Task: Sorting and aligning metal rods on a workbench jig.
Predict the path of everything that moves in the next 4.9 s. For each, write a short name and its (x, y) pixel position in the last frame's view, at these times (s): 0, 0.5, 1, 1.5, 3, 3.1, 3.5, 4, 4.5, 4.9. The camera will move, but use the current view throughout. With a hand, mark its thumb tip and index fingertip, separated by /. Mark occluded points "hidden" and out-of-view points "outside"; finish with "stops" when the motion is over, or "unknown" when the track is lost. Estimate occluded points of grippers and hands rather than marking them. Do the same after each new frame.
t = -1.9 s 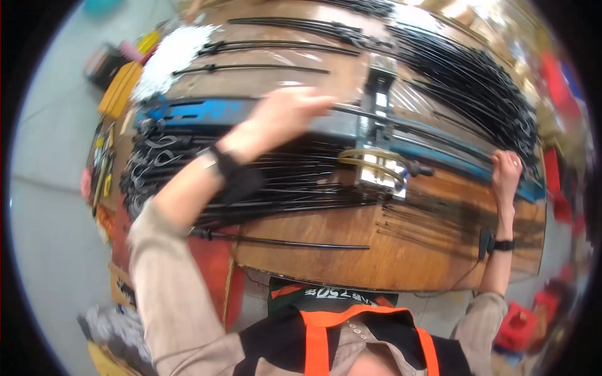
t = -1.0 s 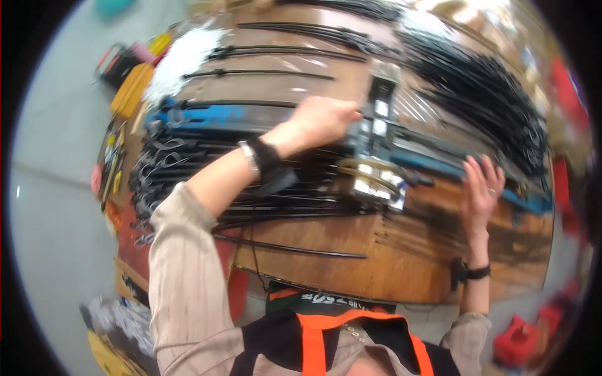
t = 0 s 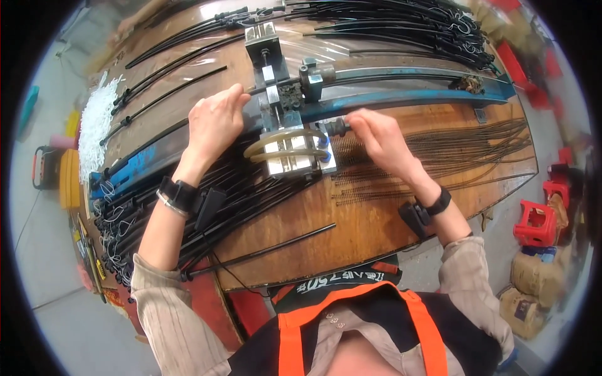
black metal rod with handle: (183, 123) (162, 91) hidden hidden hidden hidden hidden hidden hidden hidden
black metal rod with handle: (259, 252) (259, 252) (254, 252) (260, 272) (271, 274) stops
black metal rod with handle: hidden hidden hidden hidden hidden hidden hidden (236, 254) (257, 270) (264, 265)
long thin coil spring: hidden (435, 187) (432, 201) (448, 200) stops
long thin coil spring: hidden hidden hidden hidden (441, 180) (441, 180) (439, 185) (432, 191) (438, 189) (450, 187)
left hand: (248, 95)/(238, 101) (202, 91)/(202, 82) (295, 244)/(292, 236) (312, 255)/(309, 243) (245, 240)/(232, 228) (244, 241)/(231, 229) (229, 248)/(214, 238) (261, 248)/(258, 240) (291, 258)/(293, 249) (269, 237)/(263, 229)
right hand: (355, 123)/(354, 119) (355, 191)/(362, 186) (346, 220)/(345, 214) (354, 226)/(352, 215) (364, 193)/(351, 186) (363, 193)/(350, 187) (363, 197)/(350, 193) (337, 217)/(335, 210) (341, 236)/(337, 221) (364, 194)/(360, 185)

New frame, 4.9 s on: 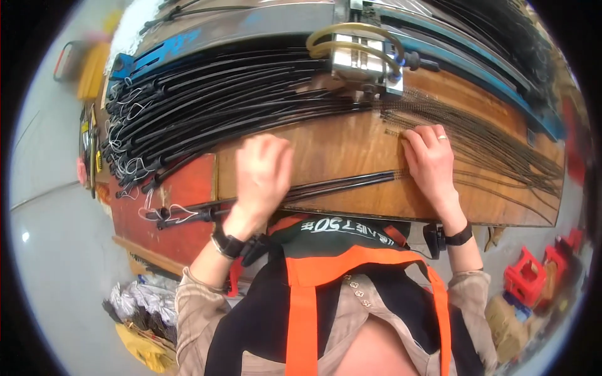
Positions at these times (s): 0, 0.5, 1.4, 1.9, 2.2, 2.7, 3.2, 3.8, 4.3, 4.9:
black metal rod with handle: (277, 203) (277, 203) (277, 203) (277, 203) (277, 203) (277, 203) (292, 186) (298, 165) (361, 147) (343, 138)
black metal rod with handle: (268, 193) (268, 193) (268, 193) (268, 193) (268, 193) (268, 193) (281, 180) (288, 158) (347, 140) (328, 130)
black metal rod with handle: hidden hidden (211, 90) (244, 135) (287, 168) (287, 181) (302, 178) (315, 161) (373, 142) (367, 135)
long thin coil spring: (484, 189) (484, 189) (484, 189) (484, 189) (484, 189) (484, 189) (496, 191) (495, 178) (515, 171) (513, 174)
long thin coil spring: (484, 179) (484, 179) (484, 179) (484, 179) (484, 179) (484, 179) (494, 185) (493, 174) (514, 167) (511, 169)
long thin coil spring: (475, 163) (475, 161) (480, 163) (470, 163) (487, 174) (487, 172) (494, 180) (497, 173) (521, 168) (517, 170)
left hand: (288, 157)/(285, 145) (268, 155)/(257, 129) (246, 87)/(244, 81) (299, 136)/(314, 120) (348, 169)/(358, 153) (357, 182)/(364, 166) (336, 182)/(338, 172) (357, 167)/(348, 157) (428, 149)/(419, 133) (410, 150)/(401, 130)
right hand: (404, 148)/(404, 137) (406, 146)/(394, 132) (400, 147)/(396, 137) (381, 150)/(384, 145) (389, 167)/(394, 161) (382, 191)/(391, 167) (409, 184)/(424, 170) (449, 163)/(461, 157) (493, 148)/(502, 150) (476, 140)/(485, 137)

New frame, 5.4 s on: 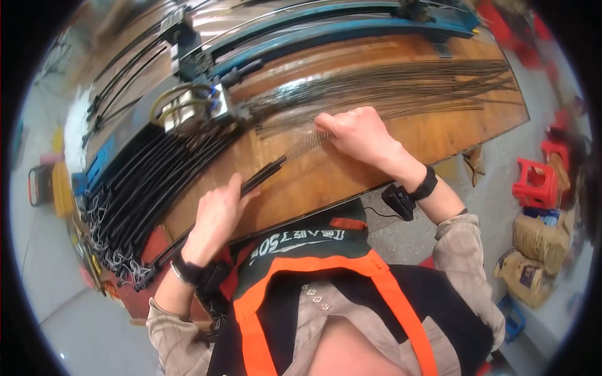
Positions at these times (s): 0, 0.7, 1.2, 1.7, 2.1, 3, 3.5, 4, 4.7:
black metal rod with handle: (212, 222) (202, 235) (207, 236) stops
black metal rod with handle: (209, 219) (200, 231) (206, 228) stops
black metal rod with handle: (207, 216) (193, 226) (193, 206) (66, 168) (75, 183) (123, 113) (122, 120) (125, 115) (130, 108)
long thin coil spring: (386, 118) (367, 136) stops
long thin coil spring: (384, 116) (365, 134) stops
long thin coil spring: (382, 114) (360, 132) (351, 134) outside (146, 1) (286, 16) (285, 17) hidden hidden
left hand: (252, 192)/(232, 187) (222, 203)/(218, 202) (215, 197)/(224, 179) (71, 164)/(60, 142) (78, 184)/(70, 166) (167, 78)/(164, 76) (176, 70)/(176, 73) (171, 77)/(169, 80) (168, 77)/(163, 81)
right hand: (328, 130)/(329, 120) (297, 158)/(301, 152) (298, 155)/(302, 138) (289, 50)/(286, 47) (165, 56)/(168, 49) (379, 4)/(383, 4) (376, 5)/(381, 4) (318, 57)/(309, 42) (268, 80)/(266, 72)

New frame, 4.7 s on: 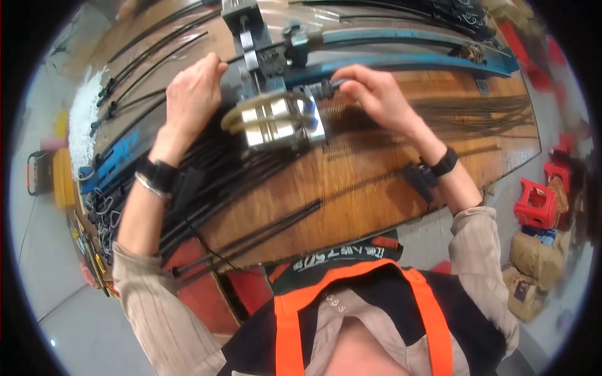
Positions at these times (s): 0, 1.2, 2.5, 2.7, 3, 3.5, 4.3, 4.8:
black metal rod with handle: hidden (230, 194) (105, 171) (163, 102) (153, 110) (153, 112) (165, 99) hidden
long thin coil spring: hidden (440, 135) (278, 18) (369, 31) (365, 36) hidden hidden hidden
left hand: (223, 69)/(215, 72) (236, 191)/(246, 170) (120, 156)/(116, 144) (204, 85)/(201, 80) (226, 72)/(216, 77) (226, 70)/(218, 77) (223, 68)/(216, 68) (253, 188)/(253, 172)
right hand: (344, 97)/(341, 88) (353, 142)/(355, 122) (370, 27)/(365, 27) (437, 36)/(436, 36) (437, 38)/(439, 39) (404, 54)/(397, 38) (351, 90)/(348, 83) (319, 147)/(314, 142)

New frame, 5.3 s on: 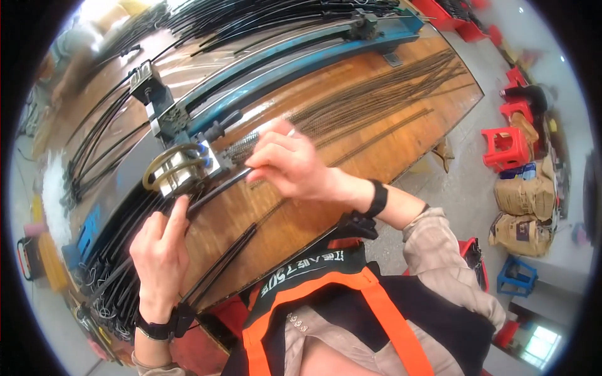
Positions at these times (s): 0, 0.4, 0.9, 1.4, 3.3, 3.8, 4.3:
black metal rod with handle: (207, 273) (207, 273) (207, 273) (207, 273) (207, 273) (208, 277) (190, 260)
black metal rod with handle: (169, 226) (129, 225) (66, 246) (77, 243) (110, 174) hidden hidden
long thin coil spring: (343, 158) (343, 158) (343, 158) (343, 158) (343, 158) (335, 166) (329, 150)
long thin coil spring: (339, 127) (290, 109) (149, 29) (122, 86) hidden hidden hidden
left hand: (175, 224)/(182, 199) (138, 206)/(139, 185) (67, 242)/(59, 233) (79, 235)/(72, 226) (136, 140)/(136, 141) (210, 252)/(203, 248) (197, 257)/(192, 244)
right hand: (252, 168)/(254, 153) (282, 115)/(272, 103) (151, 113)/(149, 111) (168, 98)/(173, 96) (251, 118)/(251, 110) (280, 213)/(271, 208) (288, 177)/(288, 170)

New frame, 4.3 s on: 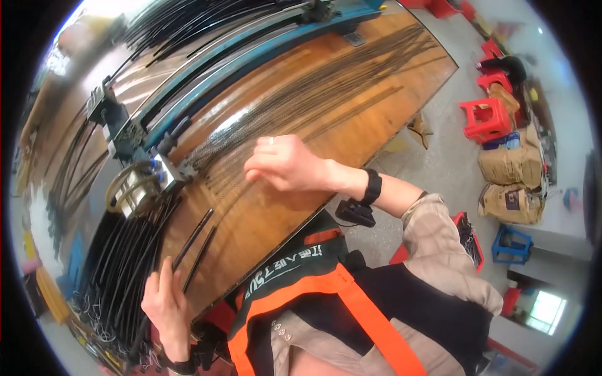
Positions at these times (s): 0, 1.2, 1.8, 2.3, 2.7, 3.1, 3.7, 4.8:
black metal rod with handle: (171, 273) (59, 274) (72, 272) (83, 207) (83, 209) (83, 208) (65, 206) hidden
long thin coil spring: (292, 143) (71, 82) (119, 113) (214, 57) hidden hidden hidden hidden
long thin coil spring: hidden hidden hidden hidden hidden hidden (288, 127) (282, 115)
left hand: (174, 270)/(167, 258) (56, 274)/(49, 264) (70, 256)/(64, 249) (112, 161)/(109, 162) (110, 161)/(109, 162) (109, 161)/(107, 168) (82, 181)/(78, 177) (152, 253)/(151, 235)
right hand: (252, 177)/(250, 170) (111, 130)/(107, 129) (190, 56)/(187, 58) (290, 18)/(288, 16) (239, 73)/(225, 64) (214, 117)/(201, 104) (205, 176)/(197, 169) (218, 171)/(213, 163)

